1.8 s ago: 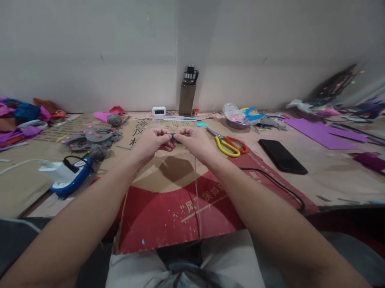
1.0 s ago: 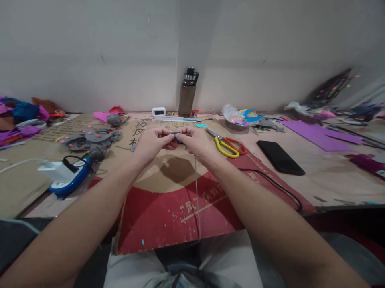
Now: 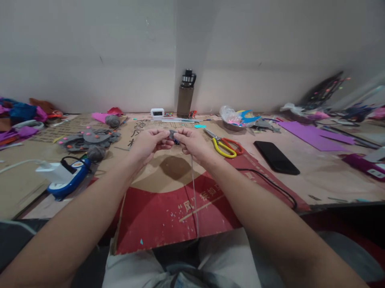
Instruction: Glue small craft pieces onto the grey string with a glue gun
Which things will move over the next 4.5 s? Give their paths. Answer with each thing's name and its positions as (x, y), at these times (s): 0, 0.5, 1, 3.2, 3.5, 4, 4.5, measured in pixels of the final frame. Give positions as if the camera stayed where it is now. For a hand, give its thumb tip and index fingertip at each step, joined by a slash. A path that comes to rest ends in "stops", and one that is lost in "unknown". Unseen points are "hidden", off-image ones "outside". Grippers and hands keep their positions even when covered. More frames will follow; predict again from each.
small grey craft piece: (172, 136) (173, 136) (172, 138) (154, 125) (149, 124) stops
grey string: (194, 190) (194, 190) (194, 191) (176, 183) (173, 182) stops
blue hot glue gun: hidden hidden hidden (183, 142) (188, 123) (177, 124) (177, 124)
left hand: (170, 133)/(170, 136) (173, 132)/(172, 136) (173, 136)/(169, 138) (156, 129)/(152, 130) (151, 126)/(147, 129) stops
right hand: (173, 134)/(176, 136) (174, 135)/(177, 136) (174, 137)/(175, 138) (188, 149)/(192, 146) (187, 138)/(186, 134) (176, 140)/(175, 135) (175, 140)/(174, 136)

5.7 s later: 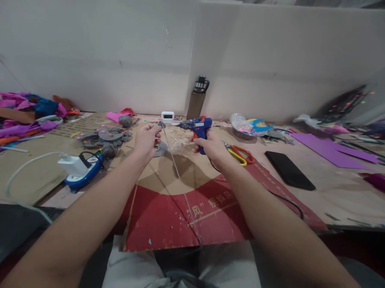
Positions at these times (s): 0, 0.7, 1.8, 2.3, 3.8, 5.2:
small grey craft piece: (162, 125) (180, 133) (182, 134) (183, 135) stops
grey string: (181, 182) (188, 186) (193, 187) (198, 190) stops
blue hot glue gun: (199, 128) (201, 147) stops
left hand: (163, 128)/(158, 130) (180, 135)/(177, 136) (182, 136)/(179, 138) (185, 137)/(181, 136) stops
right hand: (194, 141)/(193, 137) (192, 130)/(192, 130) (187, 135)/(191, 135) (187, 136)/(188, 138) (188, 140)/(186, 140) (187, 140)/(186, 143)

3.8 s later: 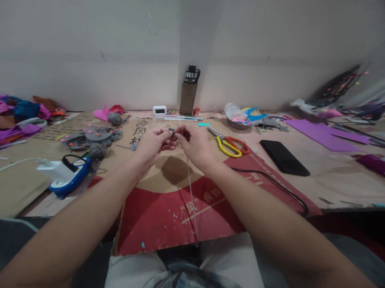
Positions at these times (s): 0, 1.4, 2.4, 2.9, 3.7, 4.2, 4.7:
small grey craft piece: (171, 131) (172, 132) (161, 128) (112, 111) (138, 118) (143, 119) (146, 120)
grey string: (191, 187) (190, 186) (187, 185) (198, 155) (211, 189) (199, 175) (177, 189)
left hand: (174, 132)/(173, 136) (174, 132)/(172, 135) (161, 127)/(160, 130) (115, 110)/(112, 113) (140, 118)/(137, 120) (144, 118)/(140, 120) (147, 120)/(145, 122)
right hand: (178, 135)/(177, 135) (178, 136)/(177, 139) (171, 142)/(174, 144) (196, 120)/(198, 121) (198, 182)/(190, 185) (196, 145)/(196, 149) (175, 138)/(171, 139)

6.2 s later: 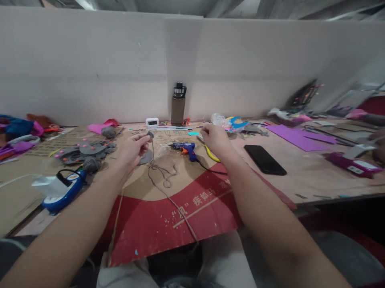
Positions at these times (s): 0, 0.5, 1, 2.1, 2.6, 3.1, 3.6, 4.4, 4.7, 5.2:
scissors with yellow and red handles: (209, 150) (197, 142) (184, 134) (179, 152) stops
left hand: (152, 138)/(150, 138) (149, 135)/(150, 136) (148, 136)/(146, 137) (146, 132)/(146, 135) stops

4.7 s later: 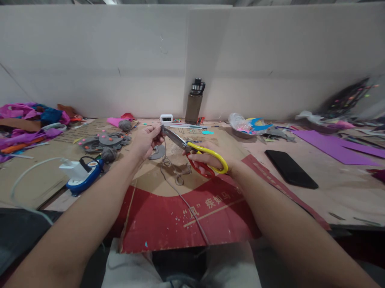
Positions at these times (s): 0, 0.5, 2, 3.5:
small grey craft piece: (162, 129) (163, 129) (169, 129) (171, 132)
scissors with yellow and red handles: (192, 148) (192, 149) (180, 176) (180, 176)
left hand: (163, 126)/(162, 132) (163, 126)/(162, 133) (171, 132)/(170, 132) (170, 133)/(167, 137)
right hand: (189, 157)/(183, 155) (188, 157)/(182, 157) (188, 145)/(184, 146) (204, 140)/(202, 135)

